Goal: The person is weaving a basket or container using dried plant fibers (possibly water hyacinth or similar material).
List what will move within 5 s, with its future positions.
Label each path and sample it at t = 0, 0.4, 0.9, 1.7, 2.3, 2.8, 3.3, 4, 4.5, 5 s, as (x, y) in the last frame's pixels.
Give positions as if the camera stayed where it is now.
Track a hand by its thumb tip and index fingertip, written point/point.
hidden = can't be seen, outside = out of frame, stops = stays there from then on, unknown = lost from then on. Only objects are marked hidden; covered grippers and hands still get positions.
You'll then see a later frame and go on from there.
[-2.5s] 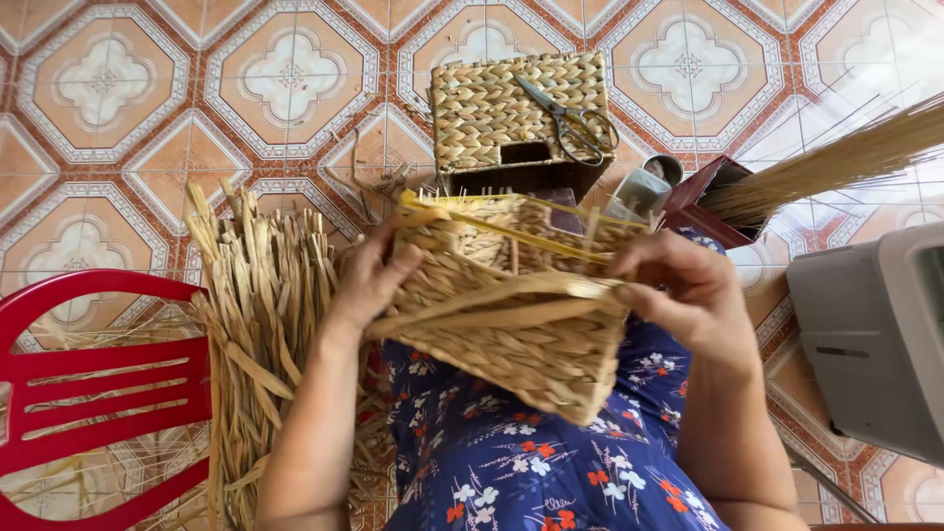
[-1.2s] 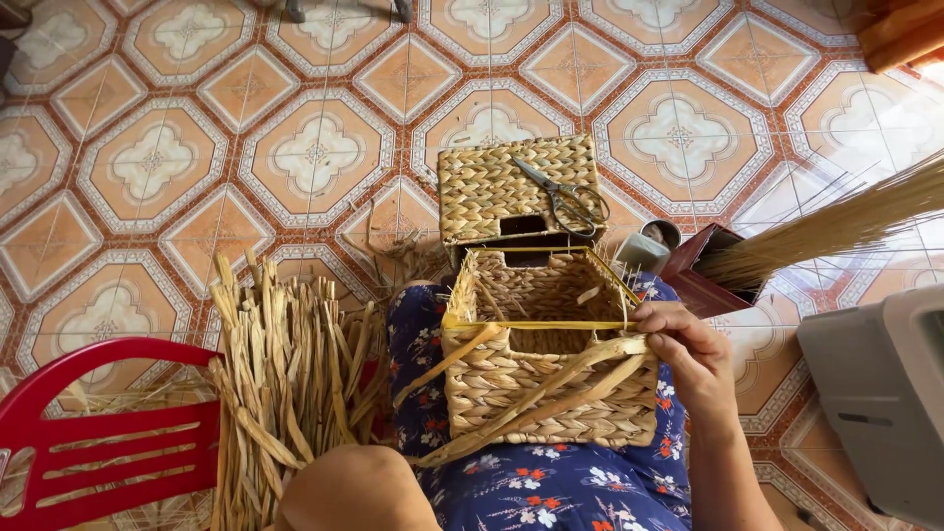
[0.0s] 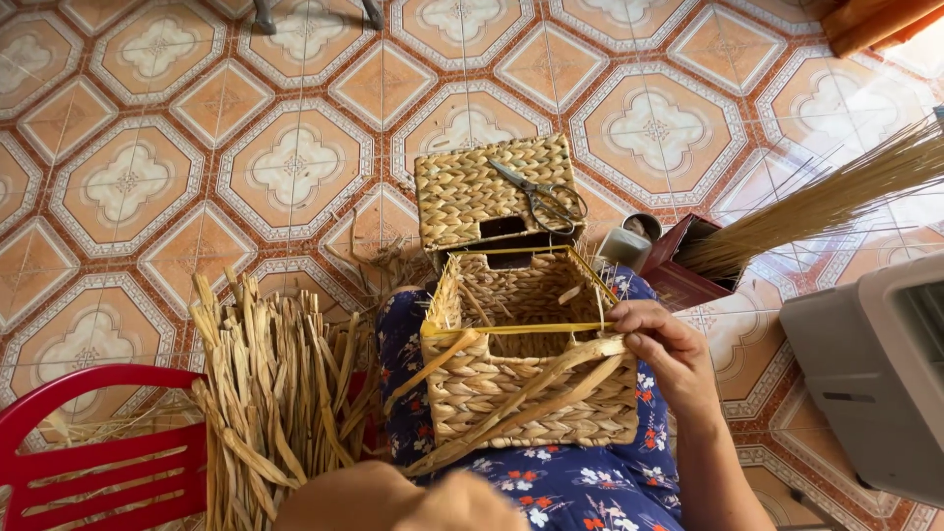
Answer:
long tan fiber strand: (516, 401) (578, 367) (537, 373) (552, 254) (509, 310) (424, 355) (491, 361) (439, 369) (548, 403) (565, 387)
short greenish-tan fiber strand: (558, 401) (589, 389) (528, 424) (578, 383) (585, 382) (590, 381) (599, 375) (453, 312) (516, 312) (538, 400)
left hand: outside/(586, 504) (571, 409)/(553, 367) (504, 394)/(504, 368) (589, 324)/(597, 322) (603, 389)/(610, 361) (573, 391)/(558, 378) (580, 468)/(586, 355) (553, 388)/(549, 351) (558, 360)/(547, 311) (580, 372)/(570, 358)
right hand: (630, 342)/(624, 333) (631, 349)/(623, 340) (613, 370)/(604, 340) (612, 350)/(622, 333) (606, 350)/(607, 337) (610, 339)/(617, 336) (621, 340)/(629, 330) (589, 347)/(594, 334) (592, 372)/(585, 345) (581, 322)/(562, 313)

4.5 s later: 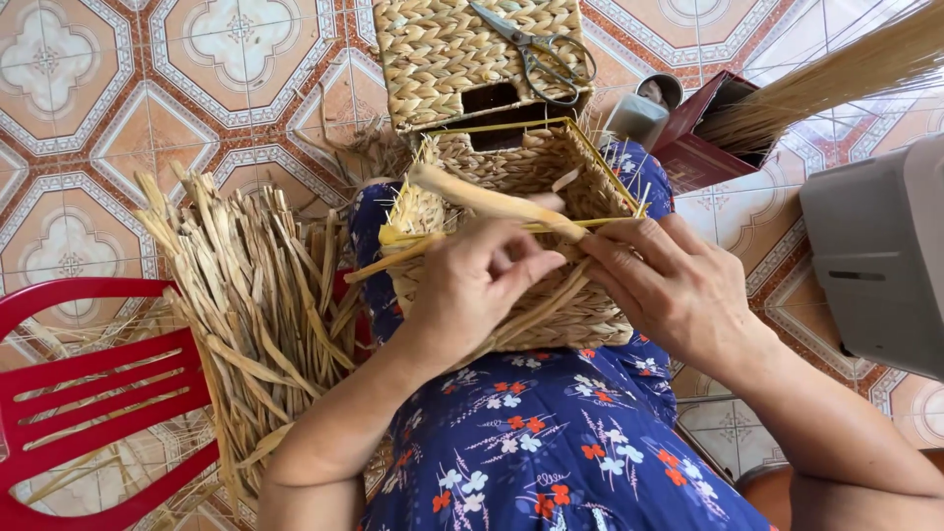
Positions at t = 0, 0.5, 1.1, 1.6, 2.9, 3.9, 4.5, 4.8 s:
unfinished woven basket with yellow rim: (510, 239) (503, 260) (516, 273) (516, 270) (513, 276) (505, 239) stops
long tan fiber strand: (538, 313) (558, 294) (577, 302) (575, 302) (531, 341) hidden (556, 275) (408, 332)
short greenish-tan fiber strand: (499, 204) (527, 307) (558, 301) hidden (438, 299) (588, 331) (739, 262) (721, 269)
left hand: (551, 260)/(539, 200) (577, 272)/(565, 258) (579, 280)/(584, 257) (584, 281)/(583, 260) (388, 306)/(410, 305) (601, 397)/(606, 380) (556, 286)/(539, 271) (554, 264)/(537, 255)
right hand: (592, 273)/(584, 242) (581, 211)/(557, 201) (577, 245)/(556, 243) (572, 222)/(548, 219) (635, 237)/(622, 201) (566, 293)/(580, 250) (641, 247)/(624, 237) (635, 251)/(618, 247)

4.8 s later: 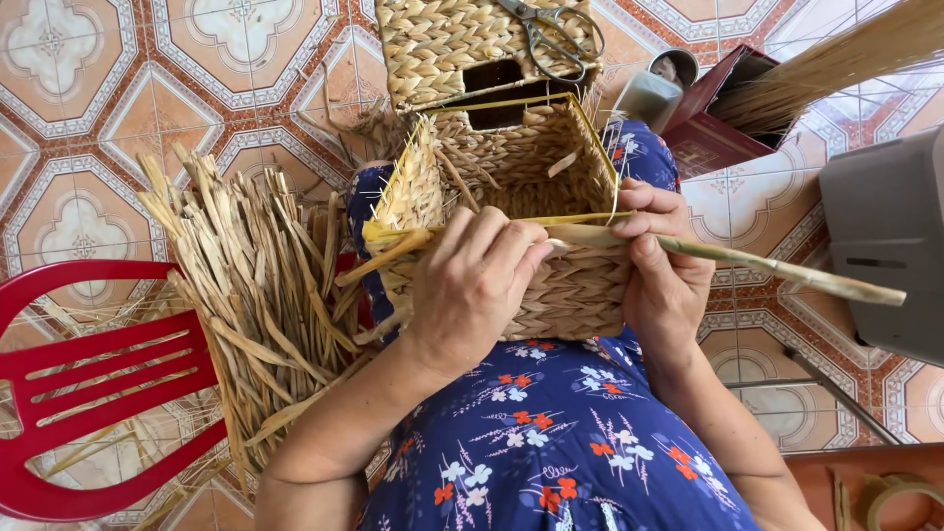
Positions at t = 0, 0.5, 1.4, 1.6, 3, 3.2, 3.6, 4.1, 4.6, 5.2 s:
unfinished woven basket with yellow rim: (501, 221) (508, 221) (509, 239) (510, 240) (512, 225) (512, 227) (515, 224) stops
long tan fiber strand: (398, 317) (397, 304) (390, 296) (378, 307) hidden (661, 118) (653, 115) (623, 103) stops
short greenish-tan fiber strand: (730, 257) (688, 314) (592, 355) (596, 345) (557, 394) stops
left hand: (552, 249)/(535, 239) (545, 230)/(540, 220) (559, 264)/(563, 247) (565, 266)/(567, 243) (575, 279)/(573, 242) (584, 278)/(590, 227) (582, 276)/(593, 239) stops
right hand: (638, 237)/(621, 232) (630, 290)/(636, 271) (573, 236)/(525, 219) (566, 224)/(542, 214) unknown

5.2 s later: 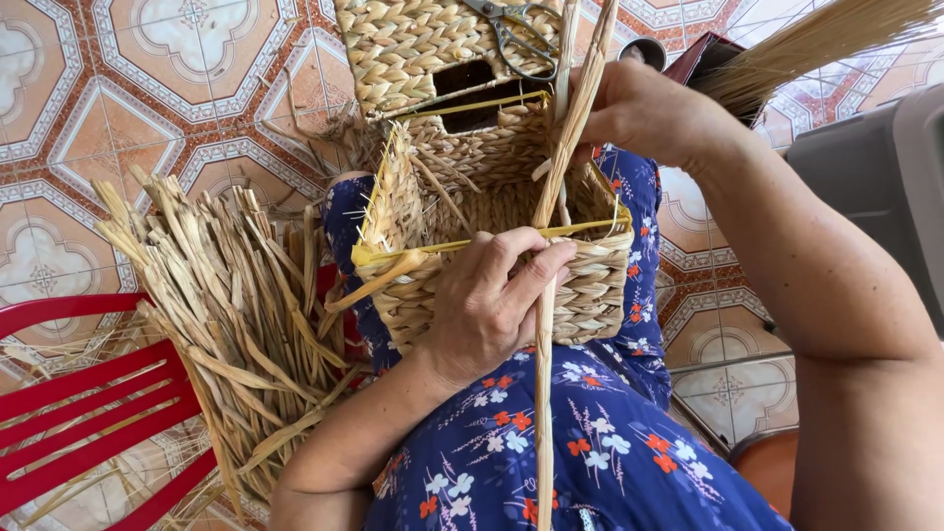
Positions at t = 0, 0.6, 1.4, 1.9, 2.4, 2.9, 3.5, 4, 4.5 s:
long tan fiber strand: (584, 97) (580, 99) (587, 93) (597, 98) (619, 109) (571, 119) (540, 156) (650, 245) (682, 330)
short greenish-tan fiber strand: (543, 401) (541, 404) (542, 401) (542, 401) (554, 404) (573, 407) (503, 408) (484, 409) (514, 391)
left hand: (563, 276)/(571, 244) (563, 270)/(569, 248) (563, 275)/(569, 251) (564, 271)/(568, 249) (567, 276)/(572, 254) (570, 272)/(584, 237) (556, 272)/(558, 256) (541, 272)/(539, 244) (541, 262)/(549, 231)
right hand: (559, 135)/(553, 132) (563, 143)/(562, 143) (567, 200)/(542, 185) (577, 186)/(565, 166) (586, 211)/(566, 183) (585, 229)/(579, 233) (574, 263)/(550, 228) (706, 186)/(707, 189) unknown

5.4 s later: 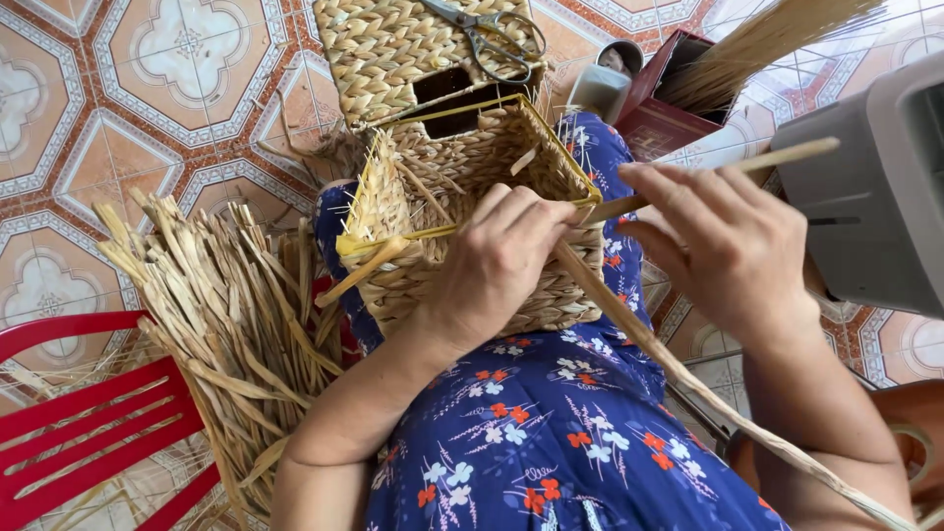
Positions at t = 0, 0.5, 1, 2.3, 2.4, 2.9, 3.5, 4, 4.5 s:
long tan fiber strand: (708, 395) (709, 392) (721, 395) (734, 351) (735, 348) (767, 402) (747, 361) (745, 351) (734, 362)
short greenish-tan fiber strand: (715, 173) (606, 221) (588, 219) (650, 260) (656, 264) (636, 263) (573, 222) (595, 248) (591, 260)
left hand: (563, 231)/(571, 207) (572, 236)/(576, 216) (568, 230)/(576, 215) (574, 257)/(583, 233) (562, 260)/(580, 244) (564, 272)/(581, 255) (564, 277)/(571, 258) (567, 272)/(572, 257) (563, 293)/(565, 276)
right hand: (619, 228)/(628, 178) (623, 229)/(636, 212) (602, 228)/(603, 226) unknown

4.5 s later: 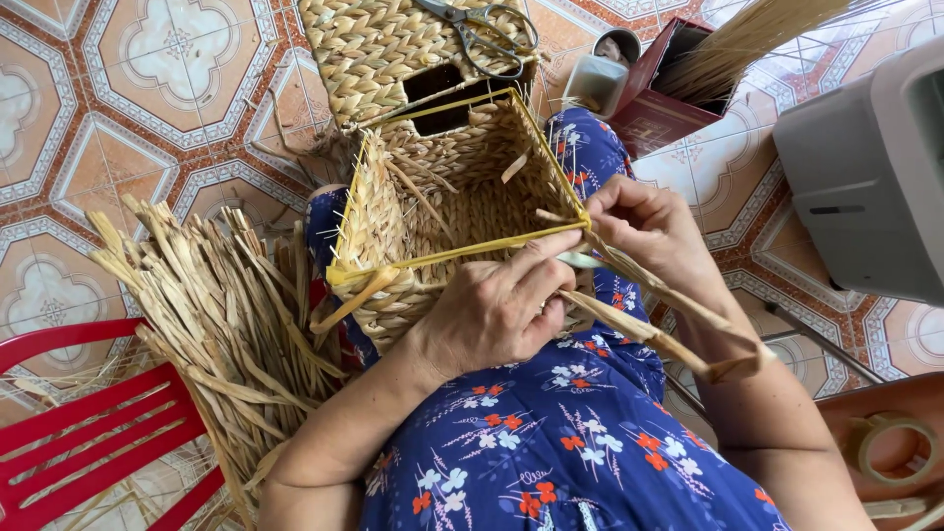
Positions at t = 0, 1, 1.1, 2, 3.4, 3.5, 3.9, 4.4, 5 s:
unfinished woven basket with yellow rim: (459, 224) (448, 224) (450, 228) (448, 235) (445, 254) (460, 240) (449, 237) (447, 234) (442, 242)
long tan fiber strand: (730, 361) (591, 173) (598, 166) (686, 163) (628, 188) stops
short greenish-tan fiber strand: (581, 261) (615, 268) (615, 266) (655, 277) (664, 240) (672, 251) (680, 248) (612, 170) (608, 173)
left hand: (555, 295)/(555, 278) (556, 282)/(542, 263) (559, 274)/(557, 237) (553, 233)/(552, 208) (355, 309)/(331, 293) (388, 310)/(358, 277) (566, 260)/(556, 222) (599, 248)/(561, 228) (513, 215)/(512, 205)
right hand: (588, 225)/(586, 228) (624, 130)/(635, 132) (635, 120)/(644, 122) (827, 142)/(825, 138) (675, 231)/(662, 226) (684, 249)/(668, 243) (691, 258)/(675, 259) (601, 176)/(598, 174) (482, 59)/(482, 43)

